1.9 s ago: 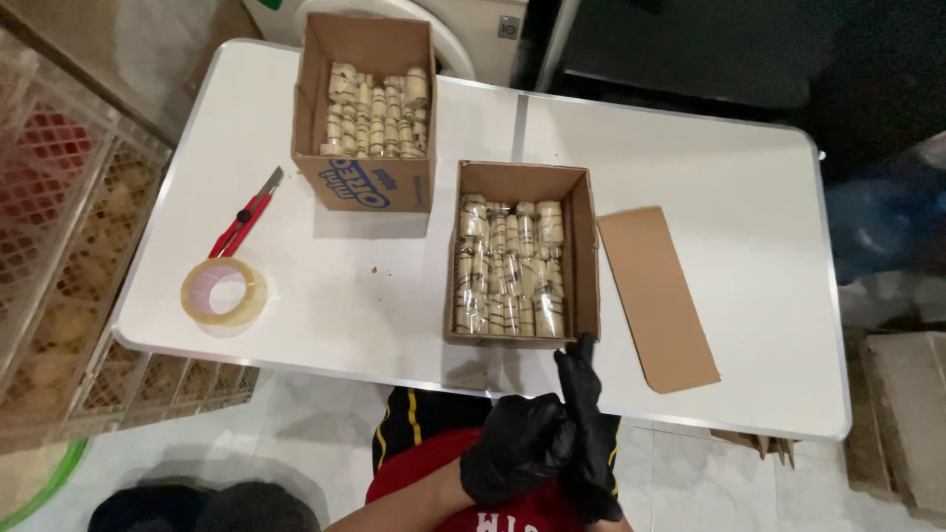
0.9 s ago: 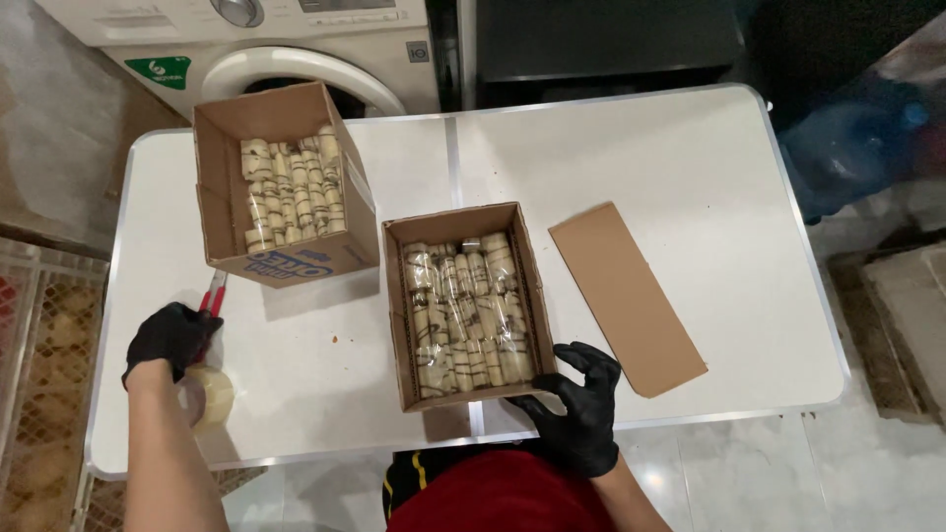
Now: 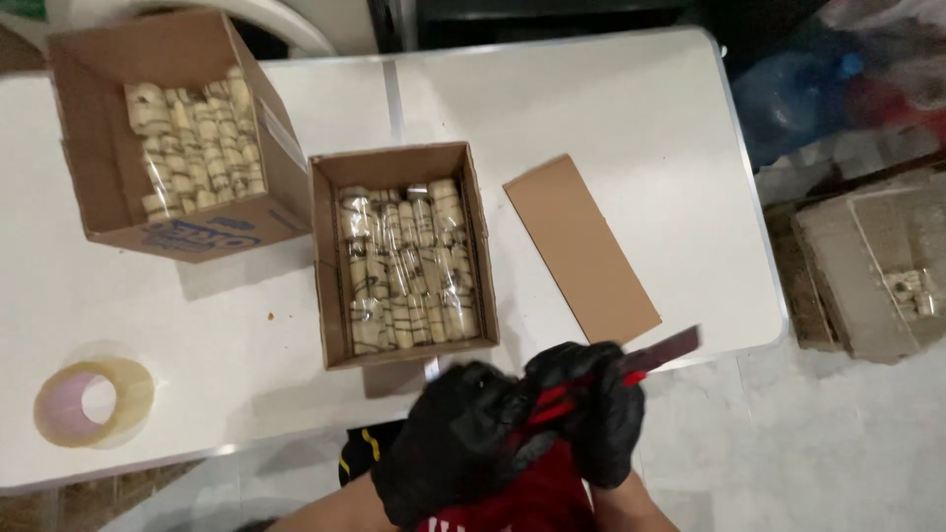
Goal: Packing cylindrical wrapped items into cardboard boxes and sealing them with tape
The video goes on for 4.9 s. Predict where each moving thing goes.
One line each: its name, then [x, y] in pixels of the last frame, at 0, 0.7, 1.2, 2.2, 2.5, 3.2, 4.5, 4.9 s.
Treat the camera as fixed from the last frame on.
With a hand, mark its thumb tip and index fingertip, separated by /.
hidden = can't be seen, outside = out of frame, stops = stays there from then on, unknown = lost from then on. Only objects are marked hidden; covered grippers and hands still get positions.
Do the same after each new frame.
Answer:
small cardboard box of wrapped rolls: [404, 257] [402, 250] [404, 252] [414, 303] [409, 276] [405, 267] [441, 217] [439, 216]
red utility knife: [599, 384] [520, 364] [521, 364] [517, 363] [511, 360] [545, 327] [579, 305] [576, 310]
left hand: [505, 416]/[498, 390] [451, 360]/[459, 340] [459, 375]/[470, 353] [463, 456]/[461, 427] [467, 395]/[463, 404] [334, 299]/[322, 237] [495, 305]/[511, 302] [507, 305]/[502, 300]
right hand: [604, 347]/[576, 352] [551, 405]/[525, 365] [561, 428]/[537, 377] [549, 420]/[527, 374] [543, 407]/[519, 367] [516, 379]/[529, 355] [565, 355]/[553, 342] [570, 370]/[554, 344]

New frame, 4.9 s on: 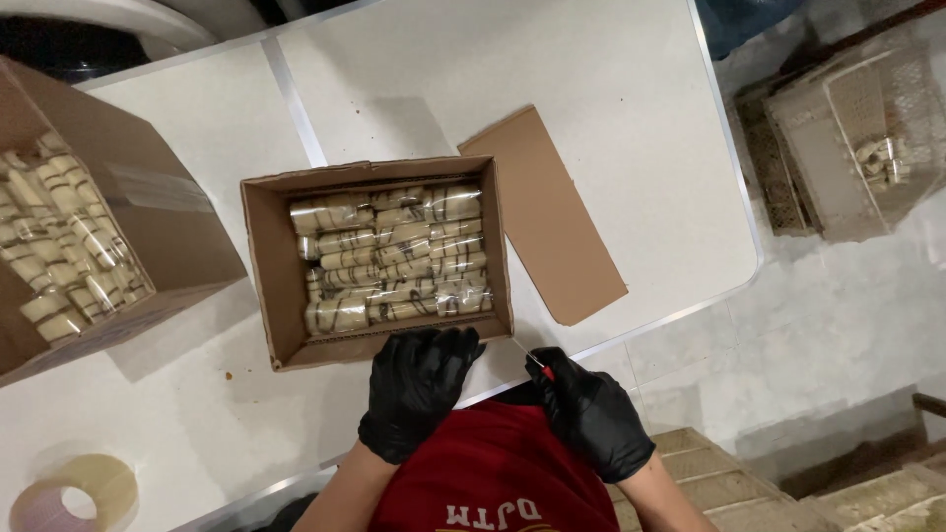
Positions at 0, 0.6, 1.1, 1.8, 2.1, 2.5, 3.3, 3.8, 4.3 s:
small cardboard box of wrapped rolls: [380, 262] [374, 268] [371, 268] [382, 270] [380, 258] [386, 267] [433, 218] stops
red utility knife: [545, 371] [544, 379] [528, 359] [553, 367] [566, 371] [574, 255] [554, 366] [542, 376] [536, 381]
left hand: [475, 343]/[470, 339] [468, 358]/[474, 342] [464, 362]/[473, 344] [466, 368]/[477, 346] [350, 326]/[320, 297] [325, 368]/[315, 297] [466, 340]/[489, 321] [477, 341]/[478, 325] [473, 345]/[480, 328]
right hand: [552, 385]/[533, 358] [546, 388]/[532, 362] [533, 377]/[521, 350] [527, 368]/[515, 325] [557, 378]/[537, 364] [532, 279]/[543, 260] [550, 375]/[535, 353] [542, 387]/[530, 361] [539, 395]/[528, 369]

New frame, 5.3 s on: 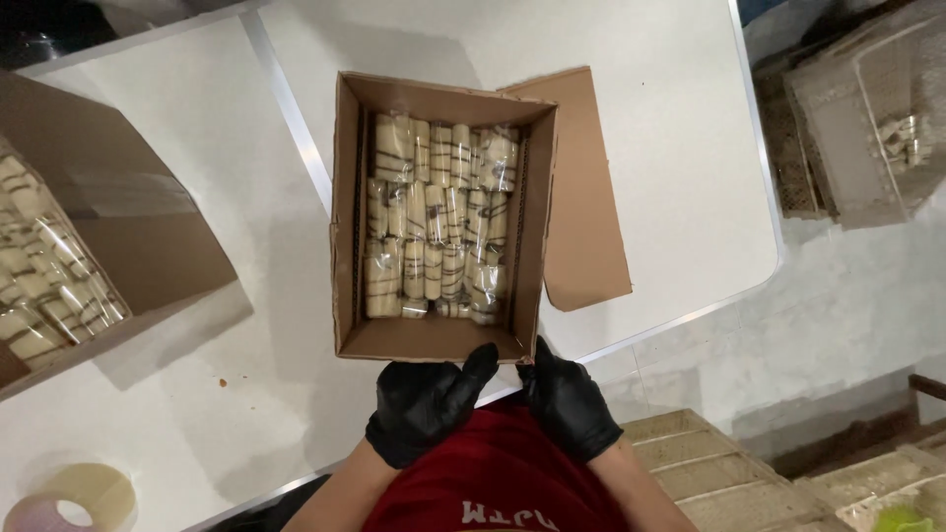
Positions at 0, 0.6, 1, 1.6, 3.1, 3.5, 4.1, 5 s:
small cardboard box of wrapped rolls: [439, 222] [441, 238] [372, 259] [417, 255] [409, 234] [415, 232] [439, 245] [454, 250]
red utility knife: [528, 369] [573, 322] [566, 303] [551, 386] [524, 372] [546, 329] [582, 257] [552, 202]
left hand: [465, 360]/[490, 352] [341, 254]/[331, 182] [441, 386]/[467, 366] [474, 353]/[491, 340] [457, 373]/[474, 356] [457, 367]/[480, 358] [549, 247]/[528, 272] [547, 238]/[542, 233]
right hand: [529, 369]/[530, 337] [521, 345]/[551, 312] [546, 307]/[555, 283] [543, 391]/[535, 360] [520, 381]/[515, 353] [519, 380]/[513, 355] [577, 274]/[572, 232] [552, 215]/[549, 171]

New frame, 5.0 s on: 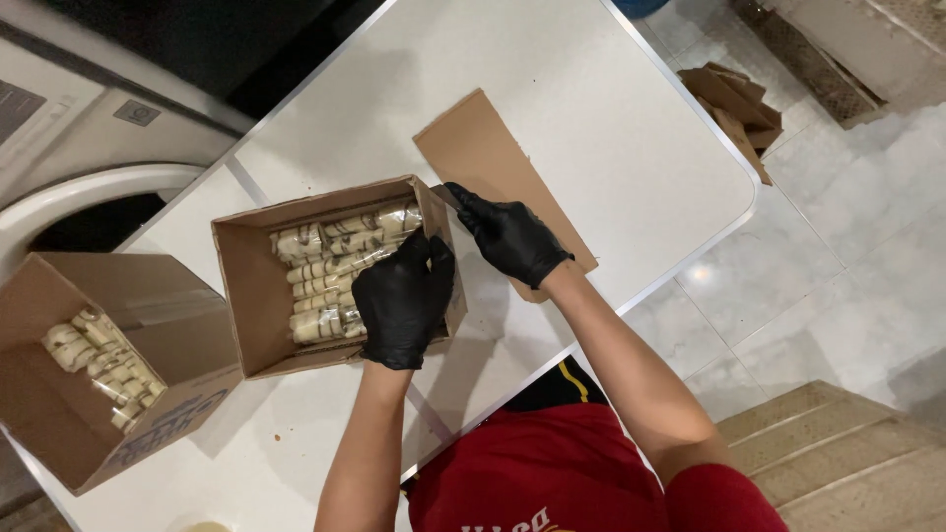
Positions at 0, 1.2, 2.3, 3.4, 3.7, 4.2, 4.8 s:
small cardboard box of wrapped rolls: [334, 276] [347, 274] [341, 277] [340, 280] [341, 281] [361, 302] [358, 316]
red utility knife: [470, 213] [467, 225] [523, 303] [462, 219] [456, 215] [497, 296] [457, 220]
left hand: [433, 244]/[430, 242] [431, 237]/[422, 263] [438, 239]/[428, 237] [425, 333]/[422, 312] [405, 314]/[382, 305] [369, 412]/[290, 406] [344, 401]/[292, 432]
right hand: [476, 223]/[456, 189] [471, 234]/[450, 199] [502, 306]/[497, 282] [430, 240]/[444, 196] [408, 239]/[436, 196] [458, 294]/[490, 268] [433, 200]/[442, 188]

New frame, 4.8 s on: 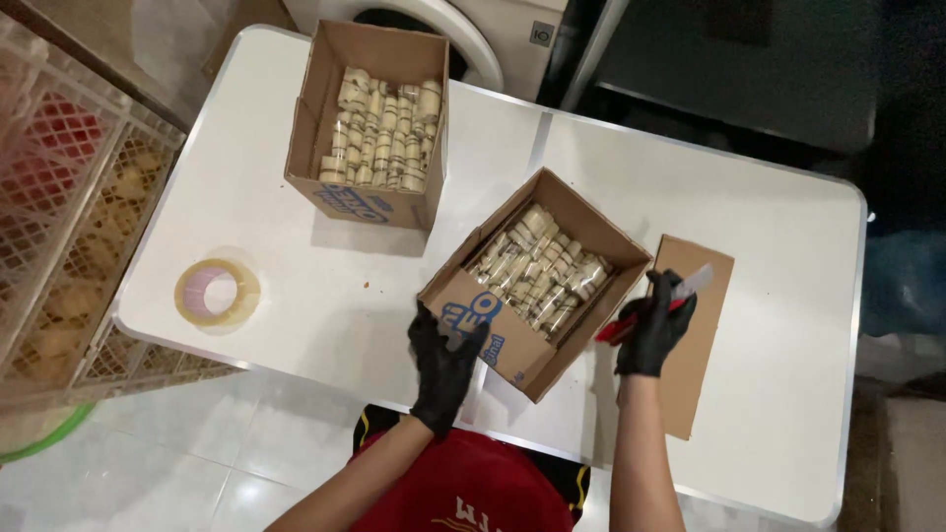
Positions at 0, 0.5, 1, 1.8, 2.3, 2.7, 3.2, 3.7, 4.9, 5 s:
small cardboard box of wrapped rolls: [535, 284] [513, 257] [494, 272] [509, 240] [517, 243] [511, 244] stops
red utility knife: [650, 307] [612, 365] [656, 353] [730, 312] [710, 296] [742, 307] [798, 358] [778, 411] [670, 359] [670, 359]
left hand: [477, 321]/[412, 296] [463, 253]/[437, 250] [467, 261]/[483, 225] [589, 281]/[574, 262] [598, 281]/[581, 261] [591, 271]/[577, 260] [592, 272]/[581, 258] [593, 270]/[582, 254] [469, 319]/[414, 278] [466, 321]/[405, 280]
right hand: [655, 280]/[666, 281] [579, 345]/[591, 338] [536, 336]/[557, 317] [608, 271]/[613, 250] [601, 271]/[612, 244] [608, 269]/[608, 244] [600, 304]/[597, 277] [576, 371]/[573, 334] [566, 231]/[604, 198] [554, 243]/[590, 214]

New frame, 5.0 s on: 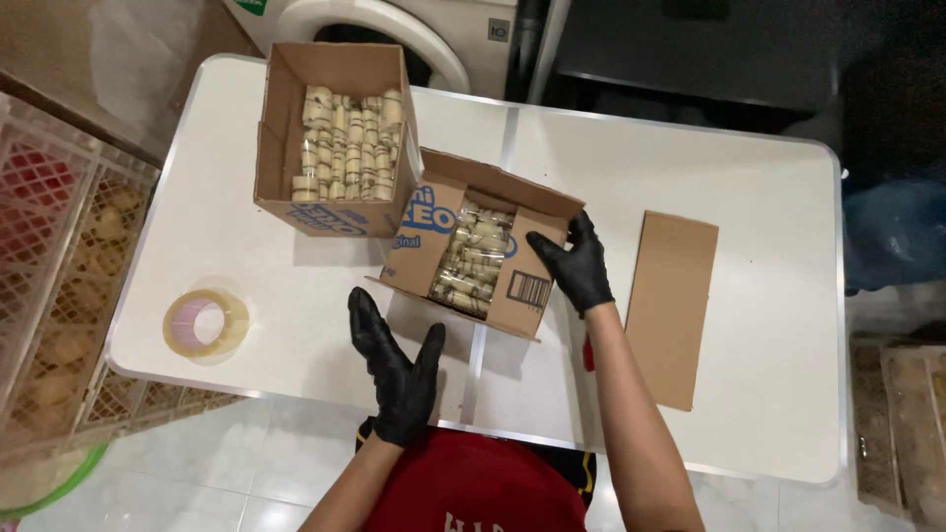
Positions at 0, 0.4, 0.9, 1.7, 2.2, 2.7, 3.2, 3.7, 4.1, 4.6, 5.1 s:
small cardboard box of wrapped rolls: [479, 245] [465, 301] [449, 295] [464, 294] [458, 293] [454, 290] [459, 290] [452, 292] [447, 293] stops
red utility knife: [588, 352] [588, 352] [621, 301] [668, 271] [669, 251] [678, 243] [719, 273] [751, 313] [767, 333] [745, 369] [592, 245]
left hand: [437, 322]/[372, 290] [412, 296]/[392, 270] [509, 294]/[507, 247] [538, 338]/[542, 273] [535, 332]/[539, 274] [527, 331]/[537, 273] [527, 326]/[533, 273] [524, 322]/[529, 270] [520, 325]/[523, 270] [506, 314]/[515, 270] [504, 356]/[495, 305]
right hand: [520, 235]/[554, 203] [503, 356]/[543, 348] [582, 308]/[609, 290] [543, 255]/[547, 229] [551, 252]/[548, 226] [553, 255]/[550, 227] [555, 281]/[546, 255] [544, 332]/[533, 303] [543, 371]/[529, 342] [548, 420]/[525, 381] [518, 250]/[543, 216]

